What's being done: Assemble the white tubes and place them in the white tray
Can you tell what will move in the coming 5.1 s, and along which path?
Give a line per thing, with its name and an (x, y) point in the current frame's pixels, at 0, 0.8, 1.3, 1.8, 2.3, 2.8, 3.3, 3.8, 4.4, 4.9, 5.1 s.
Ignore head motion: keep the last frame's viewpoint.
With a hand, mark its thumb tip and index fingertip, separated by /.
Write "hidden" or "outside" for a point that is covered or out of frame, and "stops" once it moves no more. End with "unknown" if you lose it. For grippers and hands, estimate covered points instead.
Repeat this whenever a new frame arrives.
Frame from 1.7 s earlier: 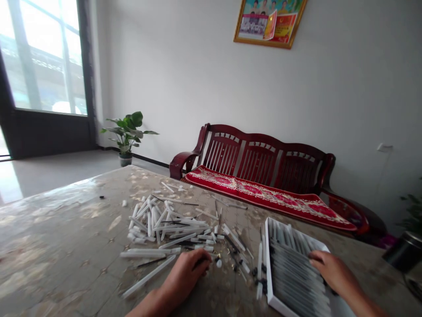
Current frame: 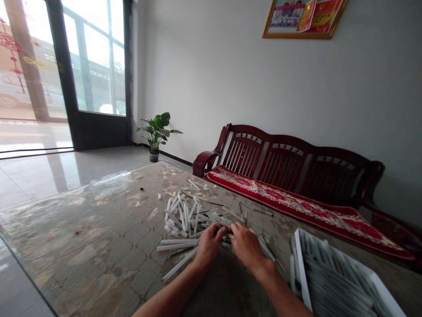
thin ink refill: hidden (256, 245) (248, 227) (248, 230) (248, 232) (248, 234) (237, 216) (242, 224) hidden hidden hidden
small dark pen tip: hidden hidden hidden hidden hidden hidden hidden hidden (249, 259) (245, 239) (245, 239)
left hand: (226, 227)/(228, 230) (219, 218)/(218, 224) (220, 230)/(222, 233) (223, 234)/(226, 234) (225, 235)/(228, 232) (224, 237)/(229, 234) (229, 243)/(235, 243) (232, 239)/(234, 232) (227, 229)/(224, 233) (227, 234)/(227, 234) (227, 235)/(228, 234)
right hand: (232, 235)/(230, 233) (264, 255)/(259, 255) (251, 229)/(247, 229) (254, 231)/(250, 232) (256, 233)/(251, 234) (256, 235)/(252, 237) (254, 224)/(245, 218) (252, 229)/(249, 228) (253, 265)/(248, 264) (246, 241)/(243, 240) (244, 242)/(242, 241)

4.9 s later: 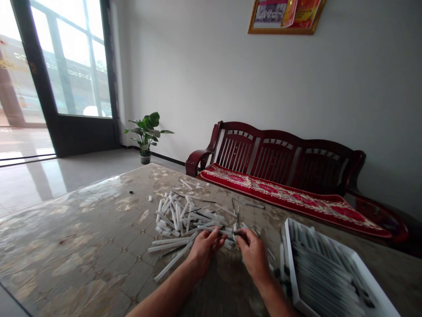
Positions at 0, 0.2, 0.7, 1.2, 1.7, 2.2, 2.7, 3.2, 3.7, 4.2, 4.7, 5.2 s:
left hand: (218, 230)/(218, 230) (219, 230)/(219, 230) (220, 231)/(219, 231) (223, 231)/(221, 234) (225, 232)/(223, 235) (225, 232)/(223, 236) (226, 233)/(223, 236) (227, 236)/(224, 237) (218, 225)/(218, 234) (218, 236)/(221, 233) (219, 240)/(223, 238) (219, 242)/(223, 241)
right hand: (236, 235)/(235, 234) (234, 236)/(233, 235) (234, 236)/(233, 235) (237, 234)/(234, 240) (237, 234)/(233, 249) (234, 236)/(234, 245) (236, 234)/(232, 249) (236, 233)/(234, 255) (257, 235)/(255, 236) (247, 239)/(238, 232) (246, 239)/(241, 237) (242, 238)/(236, 236)

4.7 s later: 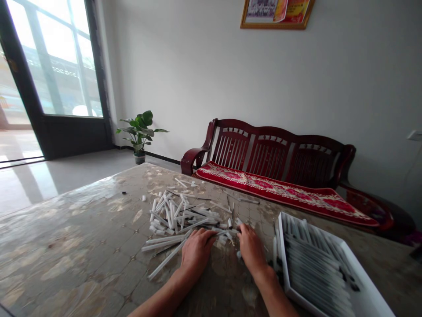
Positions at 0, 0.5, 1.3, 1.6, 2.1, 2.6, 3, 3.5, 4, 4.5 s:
translucent white pen tube: (215, 230) (217, 231) (224, 233) (230, 242) (315, 241) hidden hidden hidden hidden hidden
left hand: (213, 237)/(218, 235) (214, 238)/(218, 237) (218, 243)/(224, 239) (223, 245)/(228, 242) (211, 234)/(216, 227) (218, 247)/(219, 255) (217, 248)/(218, 256) (214, 235)/(217, 232) (204, 218)/(204, 226) (211, 223)/(207, 226)
right hand: (240, 234)/(235, 232) (236, 233)/(230, 232) (236, 240)/(229, 241) (239, 243)/(231, 243) (324, 244)/(317, 244) (297, 236)/(290, 236) (215, 223)/(209, 221) (219, 222)/(213, 221) (250, 227)/(246, 228) (257, 230)/(256, 231)

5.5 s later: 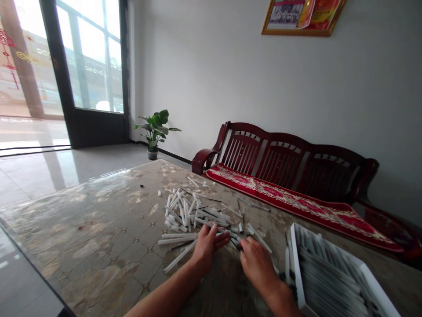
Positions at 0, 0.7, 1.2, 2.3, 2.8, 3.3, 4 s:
small dark pen tip: hidden hidden hidden hidden (259, 248) (241, 235) (240, 236)
left hand: (219, 221)/(216, 228) (224, 225)/(218, 229) (223, 224)/(217, 228) (221, 227)/(219, 228) (223, 229)/(221, 230) (225, 230)/(224, 230) (231, 231)/(226, 233)
right hand: (247, 250)/(238, 250) (244, 256)/(244, 253) (253, 251)/(248, 254) (267, 251)/(260, 248) (261, 246)/(257, 246) (241, 237)/(240, 234) (240, 239)/(239, 236)

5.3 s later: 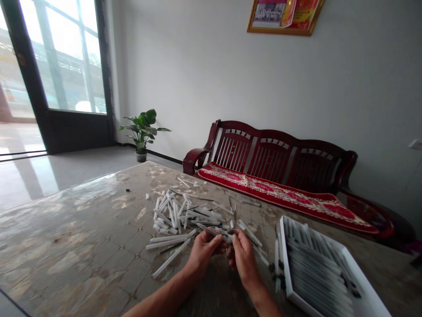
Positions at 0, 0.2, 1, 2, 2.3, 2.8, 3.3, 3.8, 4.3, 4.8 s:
translucent white pen tube: (216, 231) (215, 230) (214, 231) (221, 243) (225, 258) (215, 228) (213, 228) (215, 229) (215, 229) (219, 231)
left hand: (224, 235)/(219, 237) (223, 233)/(218, 234) (222, 233)/(217, 234) (225, 230)/(232, 243) (231, 243)/(232, 259) (215, 224)/(212, 227) (214, 224)/(211, 228) (216, 224)/(211, 227) (215, 224)/(211, 227) (220, 232)/(215, 231)
right hand: (234, 232)/(226, 233) (233, 235)/(230, 228) (228, 237)/(227, 242) (240, 233)/(243, 249) (242, 228)/(239, 239) (240, 238)/(232, 232) (233, 238)/(227, 233) (229, 231)/(231, 230) (227, 232)/(231, 231) (229, 234)/(231, 234)

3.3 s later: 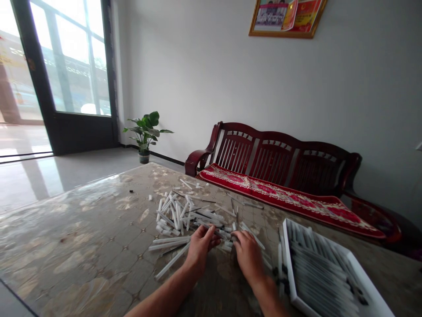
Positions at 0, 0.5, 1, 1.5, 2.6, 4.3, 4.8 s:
translucent white pen tube: (216, 230) (218, 231) (218, 231) (223, 233) (331, 303) hidden hidden
left hand: (217, 226)/(214, 230) (219, 226)/(214, 229) (218, 226)/(214, 229) (223, 234)/(218, 233) (228, 239)/(224, 237) (232, 269)/(235, 272) (227, 271)/(236, 260)
right hand: (236, 241)/(229, 235) (232, 234)/(234, 233) (231, 234)/(234, 234) (232, 236)/(234, 237) (348, 316)/(339, 310) (199, 233)/(197, 227) (183, 259)/(180, 250)

